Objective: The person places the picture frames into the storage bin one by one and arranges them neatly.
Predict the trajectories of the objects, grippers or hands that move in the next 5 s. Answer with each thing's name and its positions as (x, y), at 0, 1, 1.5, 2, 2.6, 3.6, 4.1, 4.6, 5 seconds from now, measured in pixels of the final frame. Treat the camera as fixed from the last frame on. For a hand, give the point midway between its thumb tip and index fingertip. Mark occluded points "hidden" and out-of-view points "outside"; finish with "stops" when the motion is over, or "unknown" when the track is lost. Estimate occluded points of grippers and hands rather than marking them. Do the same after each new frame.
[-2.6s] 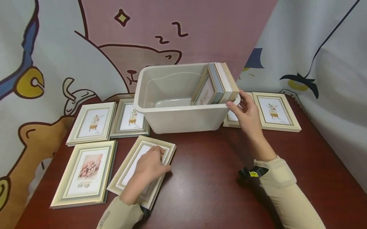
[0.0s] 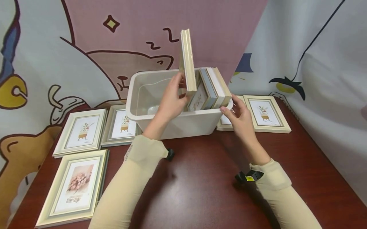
cream picture frame with light wood sides: (188, 67) (202, 88) (201, 89) (199, 90) stops
left hand: (194, 89) (210, 93) (211, 90) (209, 88) (205, 83) (187, 81) (167, 89) (139, 106) (120, 124)

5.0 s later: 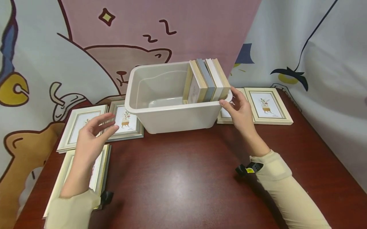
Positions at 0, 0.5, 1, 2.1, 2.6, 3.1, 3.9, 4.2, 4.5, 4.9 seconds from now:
cream picture frame with blue sides and pink print: (80, 180) (80, 180) (80, 180) (73, 186) (71, 176) (80, 153) (86, 120) (91, 97) (99, 57) (127, 50)
left hand: (119, 119) (107, 140) (105, 152) (97, 163) (84, 165) (79, 156) unknown

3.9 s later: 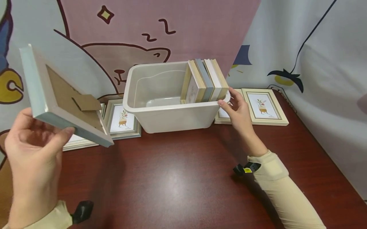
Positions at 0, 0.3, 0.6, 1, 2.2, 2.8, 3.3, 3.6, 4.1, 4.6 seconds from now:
cream picture frame with blue sides and pink print: (87, 114) (93, 90) (102, 56) (130, 49) (186, 72) (191, 80) stops

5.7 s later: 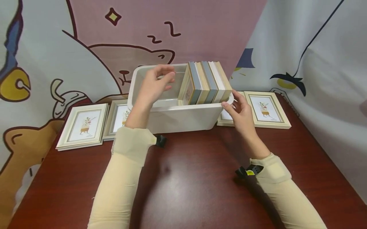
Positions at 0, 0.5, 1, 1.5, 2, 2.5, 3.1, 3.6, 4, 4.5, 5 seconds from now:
white picture frame with plant print: (84, 126) (84, 126) (84, 126) (84, 126) (84, 126) (84, 126) (83, 126) (83, 125) (83, 124) (86, 119) (92, 120)
left hand: (178, 70) (156, 64) (130, 70) (115, 88) (106, 105) (102, 115) (103, 120) (104, 121) (101, 118) (93, 109) (91, 107)

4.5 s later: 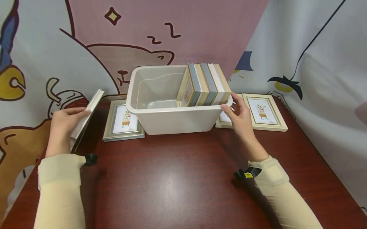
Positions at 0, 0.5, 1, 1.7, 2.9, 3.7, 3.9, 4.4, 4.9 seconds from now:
white picture frame with plant print: (84, 120) (90, 121) (94, 121) (84, 103) (135, 46) (175, 72) (181, 74) (187, 84) (186, 85)
left hand: (91, 110) (89, 107) (92, 107) (78, 96) (136, 71) (180, 88) (186, 90) (189, 100) (195, 86)

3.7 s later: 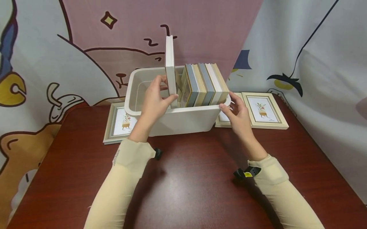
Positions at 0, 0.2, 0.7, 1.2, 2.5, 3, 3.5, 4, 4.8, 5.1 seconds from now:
white picture frame with plant print: (171, 73) (177, 75) (184, 85) (183, 86) stops
left hand: (177, 89) (183, 91) (187, 101) (193, 86) (189, 84) (182, 80) (160, 74) (133, 73) (109, 99) (106, 110)

